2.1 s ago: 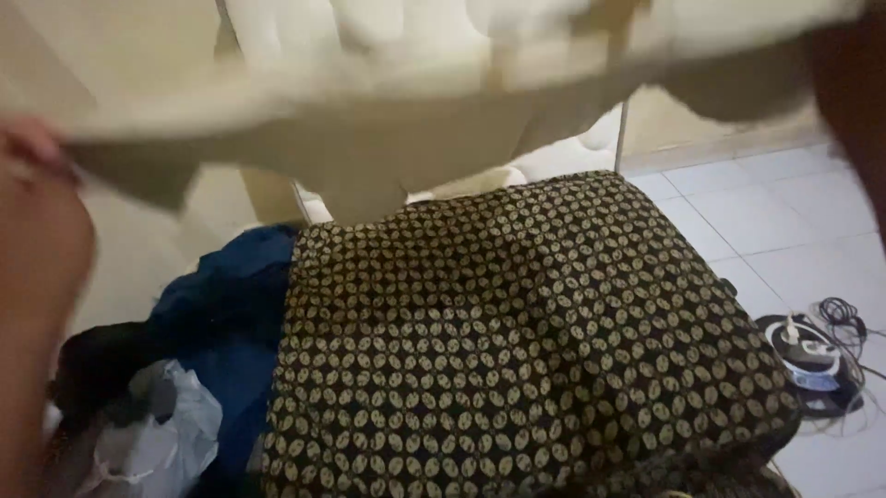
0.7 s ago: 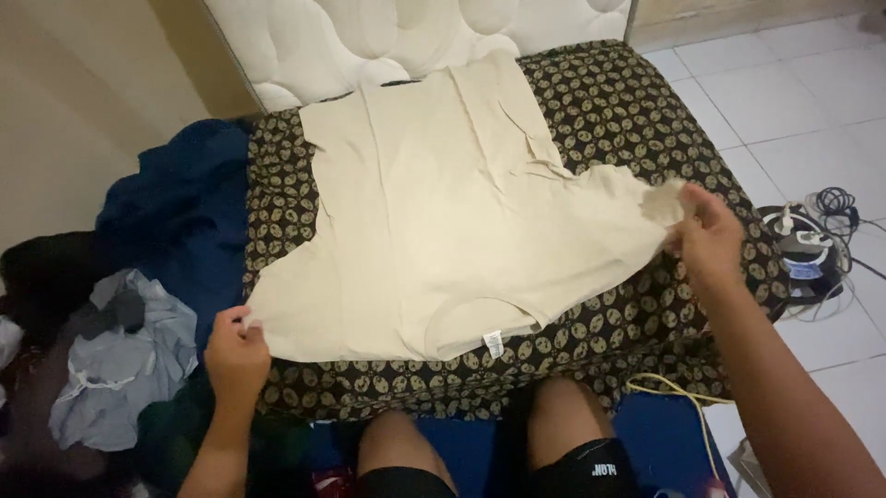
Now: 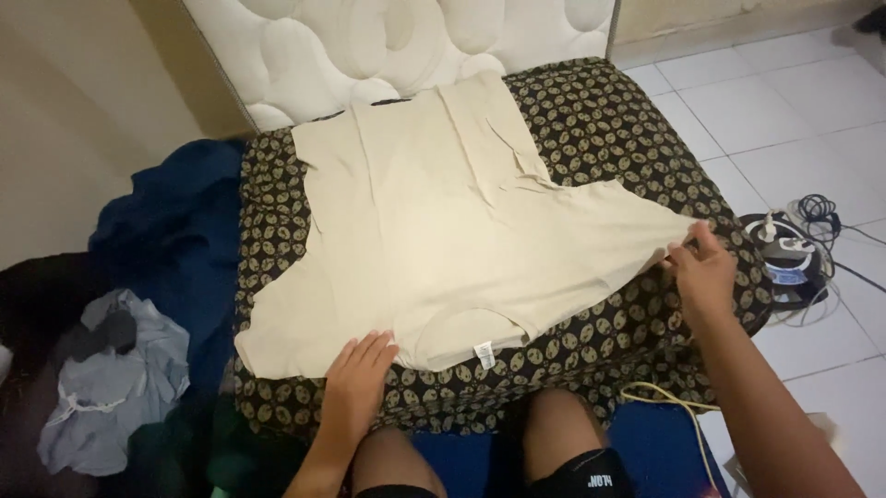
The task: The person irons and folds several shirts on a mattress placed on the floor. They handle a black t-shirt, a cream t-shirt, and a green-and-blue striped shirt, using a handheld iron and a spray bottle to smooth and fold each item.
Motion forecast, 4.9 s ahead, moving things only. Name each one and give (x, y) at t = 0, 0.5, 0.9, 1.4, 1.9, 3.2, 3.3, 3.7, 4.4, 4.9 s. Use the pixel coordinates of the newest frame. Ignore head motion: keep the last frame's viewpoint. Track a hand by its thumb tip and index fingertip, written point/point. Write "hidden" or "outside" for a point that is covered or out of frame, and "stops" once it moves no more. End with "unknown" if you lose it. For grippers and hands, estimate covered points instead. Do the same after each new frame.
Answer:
cream t-shirt: (426, 235) (432, 238) (431, 236) (432, 256) (436, 254) (435, 223) (433, 223) (437, 226) (436, 256) (427, 269)
left hand: (378, 367)/(399, 348) (281, 343)/(244, 336) (218, 347)/(213, 355) (229, 374)/(224, 378) (387, 263)/(375, 233) (317, 148)/(317, 142) (365, 153)/(362, 137) (351, 180)/(336, 156) (375, 348)/(373, 313) (250, 364)/(243, 359)
right hand: (672, 245)/(691, 226) (661, 246)/(699, 240) (689, 251)/(709, 229) (686, 289)/(694, 272) (560, 207)/(569, 209) (485, 96)/(499, 83) (444, 132)/(453, 120) (467, 138)/(476, 117) (587, 299)/(591, 262) outside/(722, 480)

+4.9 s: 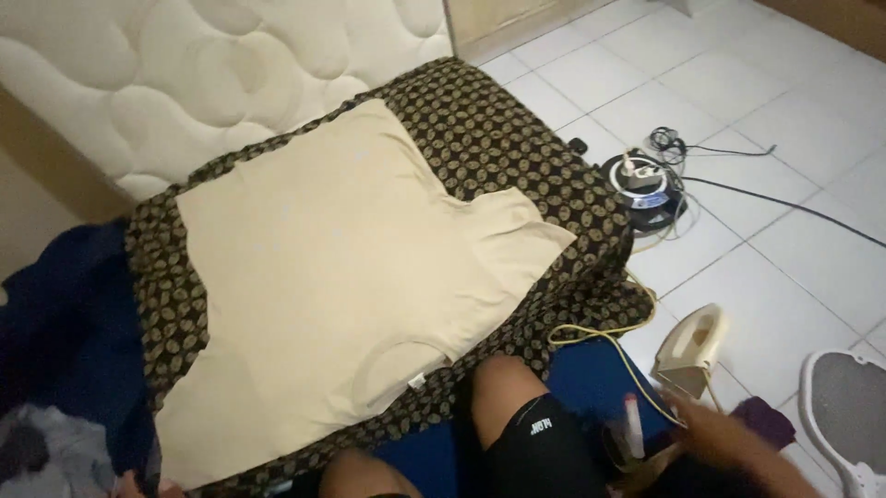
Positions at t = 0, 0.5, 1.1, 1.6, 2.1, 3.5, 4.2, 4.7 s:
clear spray bottle with red nozzle: (626, 436) (614, 406) (477, 345) (374, 202) (357, 411) (615, 428) stops
cream electric iron: (691, 351) (691, 351) (691, 351) (691, 351) hidden (686, 348) (520, 280) (483, 237)
left hand: (181, 430)/(172, 428) (296, 376)/(276, 348) (278, 379)/(251, 359) (274, 382)/(256, 361) (191, 481)/(159, 475) (335, 397)/(309, 366) (343, 394)/(317, 361) (343, 394)/(311, 363)
right hand: (656, 427)/(638, 382) (603, 371)/(607, 344) (432, 314)/(422, 307) (334, 161)/(338, 163) (294, 401)/(302, 399) (687, 332)/(735, 331) (529, 285)/(536, 254) (466, 220)/(489, 214)

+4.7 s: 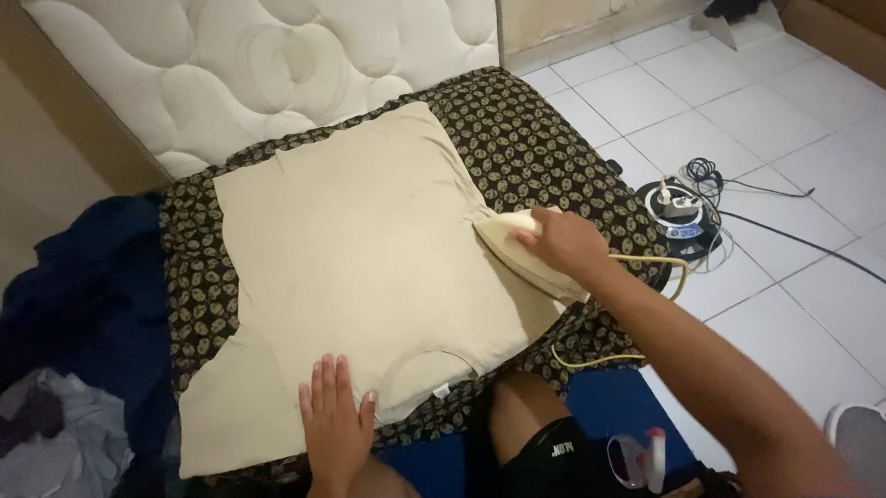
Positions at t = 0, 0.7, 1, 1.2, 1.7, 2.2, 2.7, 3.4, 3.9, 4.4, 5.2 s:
cream electric iron: (533, 253) (563, 245) (561, 241) (551, 242) (488, 218) (430, 172) (392, 151) (382, 121) (321, 147) (258, 176) (261, 249)
left hand: (371, 393)/(342, 359) (347, 375)/(336, 355) (329, 367)/(324, 348) (328, 366)/(324, 351) (327, 369)/(324, 351) (331, 375)/(325, 356) (336, 383)/(334, 370) (353, 398)/(345, 382) (326, 368)/(333, 361) (318, 366)/(326, 354) (244, 404)/(207, 391)
right hand: (513, 234)/(535, 230) (548, 235)/(559, 209) (548, 218)/(557, 210) (538, 231)/(547, 221) (475, 210)/(487, 209) (426, 152)/(449, 159) (386, 142)/(409, 140) (378, 108)/(405, 105) (323, 144)/(345, 131) (258, 181)/(276, 171) (259, 255)/(280, 238)

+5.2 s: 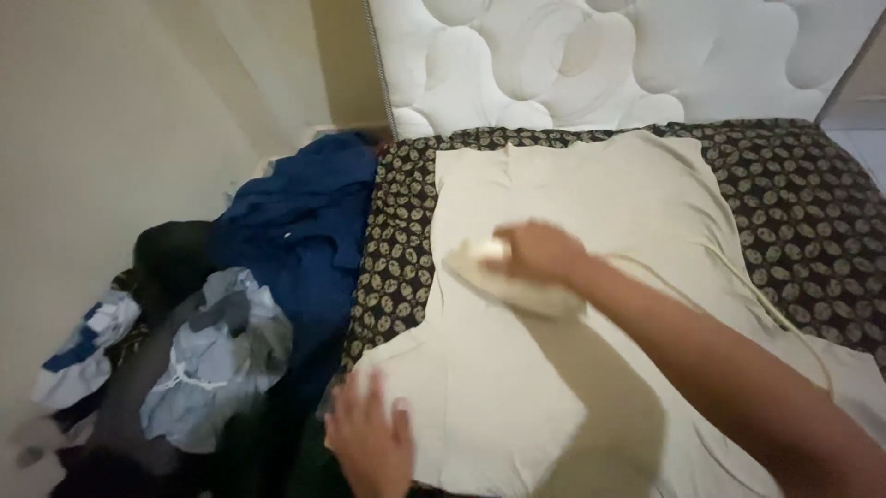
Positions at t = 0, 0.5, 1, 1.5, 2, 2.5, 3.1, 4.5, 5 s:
cream t-shirt: (588, 325) (588, 325) (588, 325) (588, 325) (588, 325) (588, 325) (585, 324) (506, 293) (479, 311)
cream electric iron: (512, 279) (496, 367) (697, 392) (784, 446) outside outside outside stops
left hand: (401, 404)/(373, 373) (336, 418)/(336, 432) (331, 382)/(317, 404) (554, 418)/(553, 371) (532, 428)/(535, 379) (509, 422)/(508, 375) (602, 381)/(603, 339) (597, 88)/(592, 90) (554, 145)/(552, 133)
right hand: (479, 265)/(497, 249) (464, 379)/(488, 354) (725, 375)/(737, 373) (830, 433)/(847, 434) outside outside outside unknown

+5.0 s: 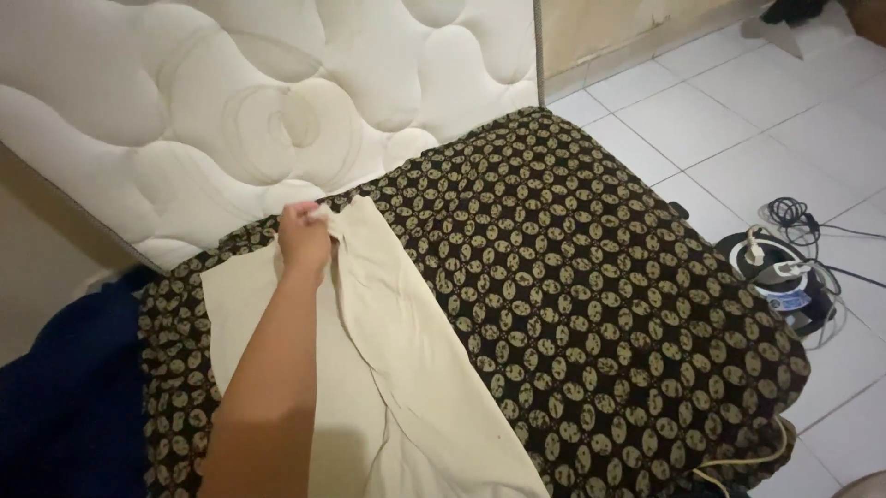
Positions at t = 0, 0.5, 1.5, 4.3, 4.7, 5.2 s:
cream t-shirt: (353, 401) (345, 408) (361, 438) (406, 400) (418, 410) (414, 404)
left hand: (319, 223)/(313, 209) (398, 327)/(409, 312) outside outside outside outside

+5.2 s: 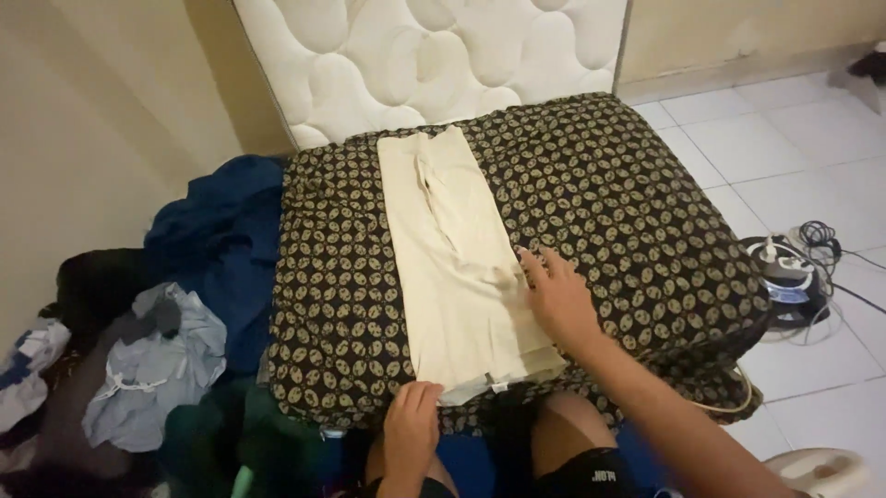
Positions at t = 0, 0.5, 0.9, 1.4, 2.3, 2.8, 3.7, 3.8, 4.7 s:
cream t-shirt: (457, 270) (456, 275) (465, 300) (468, 295) (441, 211) (471, 290) (469, 297) (470, 300) (477, 309)
left hand: (433, 401)/(444, 388) (431, 378)/(423, 386) (424, 413)/(419, 412) (393, 363)/(404, 357) (408, 266)/(403, 279) (432, 362)/(426, 347) (423, 272)/(408, 247) (427, 276)/(414, 250) (415, 377)/(421, 379)
right hand: (522, 288)/(522, 258) (523, 341)/(541, 318) (545, 374)/(533, 360) (547, 320)/(532, 324) (495, 231)/(498, 233) (532, 324)/(537, 298) (498, 251)/(504, 229) (492, 260)/(494, 240) (545, 356)/(562, 373)

